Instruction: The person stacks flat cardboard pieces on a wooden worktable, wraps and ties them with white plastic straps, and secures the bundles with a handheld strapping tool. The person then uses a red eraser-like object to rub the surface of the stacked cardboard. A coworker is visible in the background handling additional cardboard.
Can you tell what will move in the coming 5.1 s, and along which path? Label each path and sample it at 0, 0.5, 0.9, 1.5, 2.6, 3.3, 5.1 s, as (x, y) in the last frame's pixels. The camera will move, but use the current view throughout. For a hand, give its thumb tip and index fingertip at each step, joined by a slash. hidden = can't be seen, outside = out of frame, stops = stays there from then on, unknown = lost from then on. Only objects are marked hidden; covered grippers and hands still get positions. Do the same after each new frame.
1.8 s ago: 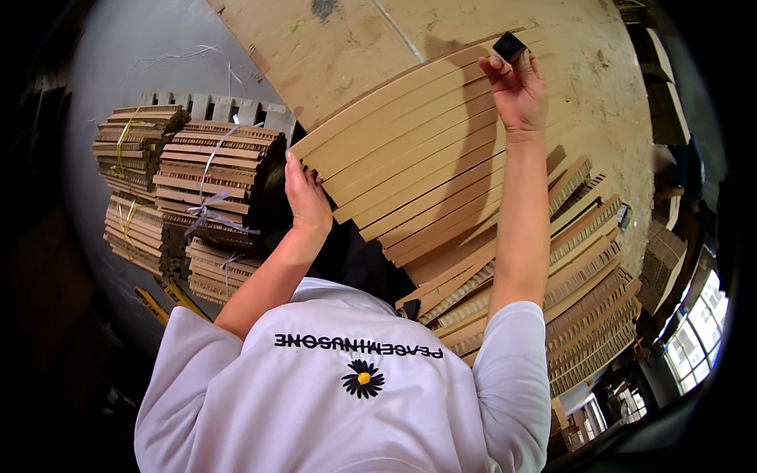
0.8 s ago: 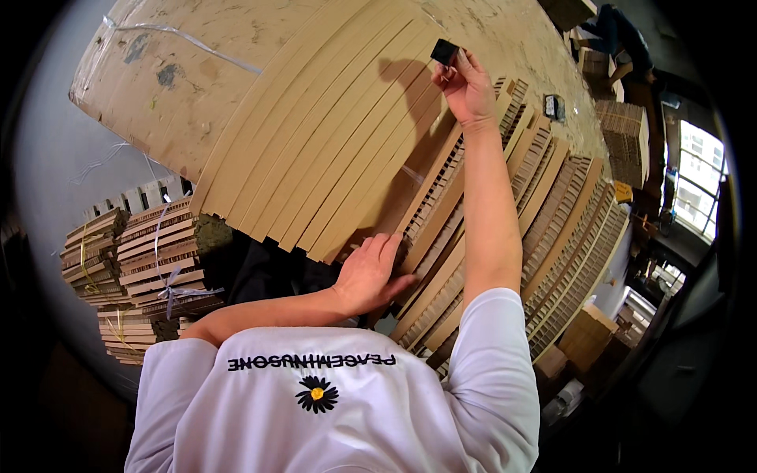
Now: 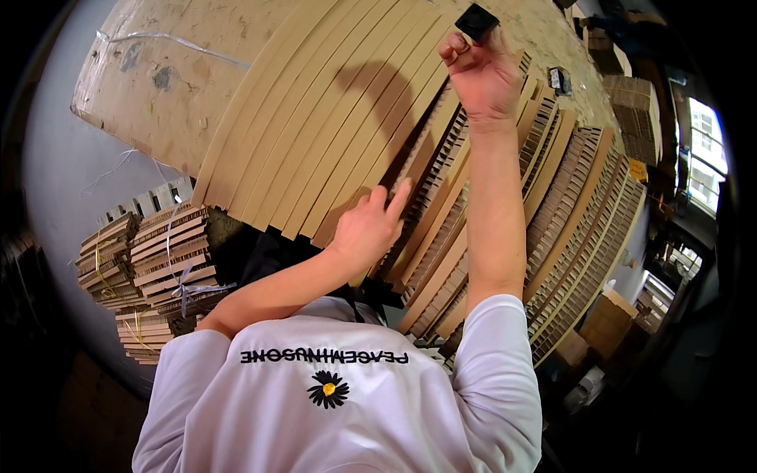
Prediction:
red and black hand stamp: (477, 22) (462, 22) (297, 43) (267, 55) (266, 60) (276, 62) (287, 61)
small bunch of cardboard strips: (270, 77) (270, 77) (270, 77) (265, 102) (268, 106) (269, 104) (272, 100)
single honeycomb cardboard strip: (412, 171) (385, 163) (386, 170) stops
left hand: (395, 225)/(407, 182) (379, 206)/(392, 177) (255, 129)/(242, 114) (243, 136)/(226, 111) (247, 139)/(227, 110) (249, 144)/(230, 114) (241, 141)/(241, 110)
right hand: (501, 33)/(482, 22) (486, 28)/(471, 19) (303, 38)/(300, 33) (273, 56)/(266, 49) (273, 66)/(261, 59) (288, 68)/(265, 63) (294, 66)/(285, 58)

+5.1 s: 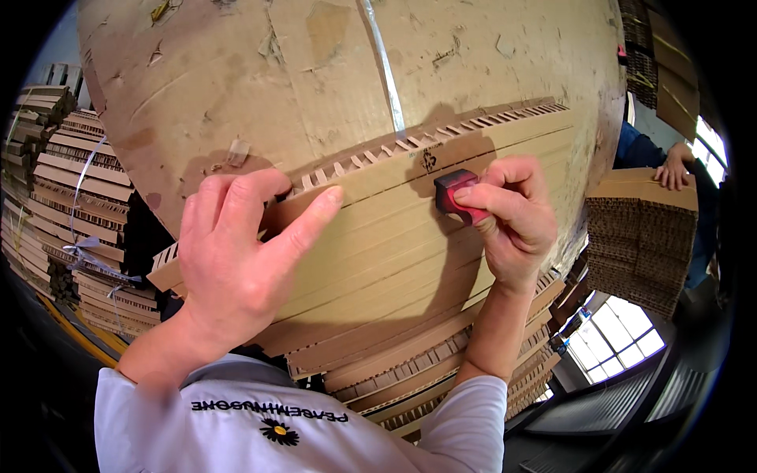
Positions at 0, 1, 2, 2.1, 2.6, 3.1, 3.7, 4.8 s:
red and black hand stamp: (459, 196) (454, 192) (464, 219) (457, 216) (455, 213) (454, 215) (448, 209) (507, 196)
small bunch of cardboard strips: (378, 207) (379, 204) (379, 194) (379, 193) (379, 187) (378, 186) (380, 181) (380, 154)
left hand: (289, 234)/(331, 192) (279, 227)/(328, 193) (306, 238)/(333, 192) (309, 233)/(331, 191) (318, 215)/(340, 184) (319, 217)/(341, 187) (320, 232)/(340, 200) (304, 190)/(350, 127)
right hand: (458, 213)/(465, 195) (448, 203)/(456, 186) (462, 234)/(467, 219) (455, 232)/(457, 216) (451, 228)/(455, 212) (452, 232)/(454, 214) (449, 221)/(451, 209) (526, 200)/(525, 186)

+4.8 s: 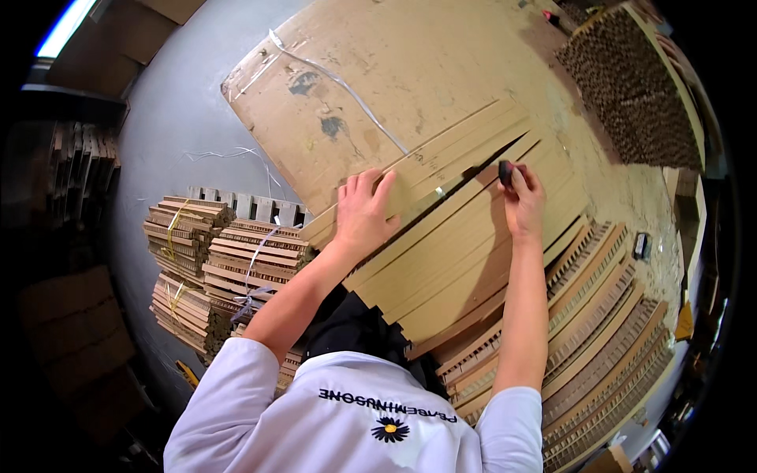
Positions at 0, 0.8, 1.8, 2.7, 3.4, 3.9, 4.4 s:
red and black hand stamp: (506, 174) (500, 184) (446, 179) (444, 179) (444, 181) (508, 215) (470, 305)
small bunch of cardboard strips: (414, 177) (349, 90) stops
single honeycomb cardboard strip: (435, 214) (445, 214) (418, 195) (415, 197) (415, 196) (366, 102) (366, 102)
wide row of cardboard strips: (455, 254) (455, 254) (455, 254) (455, 254) (455, 254) (455, 254) (476, 242)
left hand: (392, 207)/(393, 169) (409, 244)/(405, 225) (392, 211)/(393, 187) (392, 204)/(392, 188) (392, 212)/(398, 188) (408, 265)/(398, 231) (378, 311)/(373, 300)
right hand: (517, 169)/(515, 162) (503, 185)/(504, 177) (449, 183)/(444, 173) (445, 182)/(439, 173) (446, 185)/(441, 176) (511, 216)/(513, 205) (470, 304)/(467, 302)

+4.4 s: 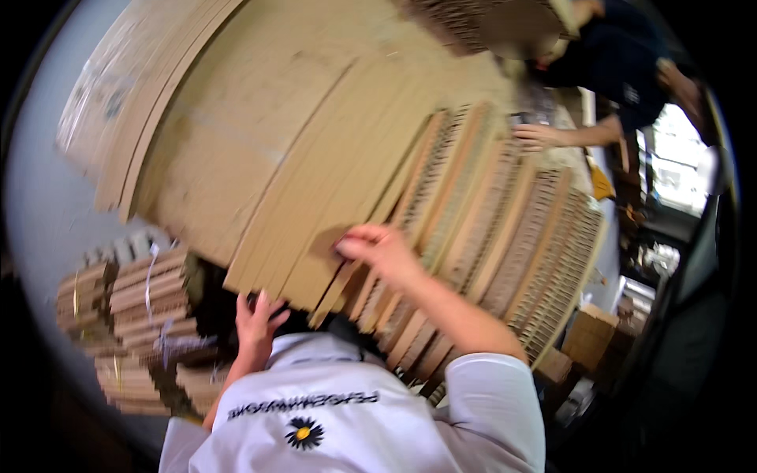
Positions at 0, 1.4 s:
red and black hand stamp: (343, 247) (277, 128)
wide row of cardboard strips: (325, 183) (282, 192)
left hand: (264, 294)/(258, 286) (232, 182)/(222, 173)
right hand: (343, 246)/(339, 245) (284, 129)/(275, 121)

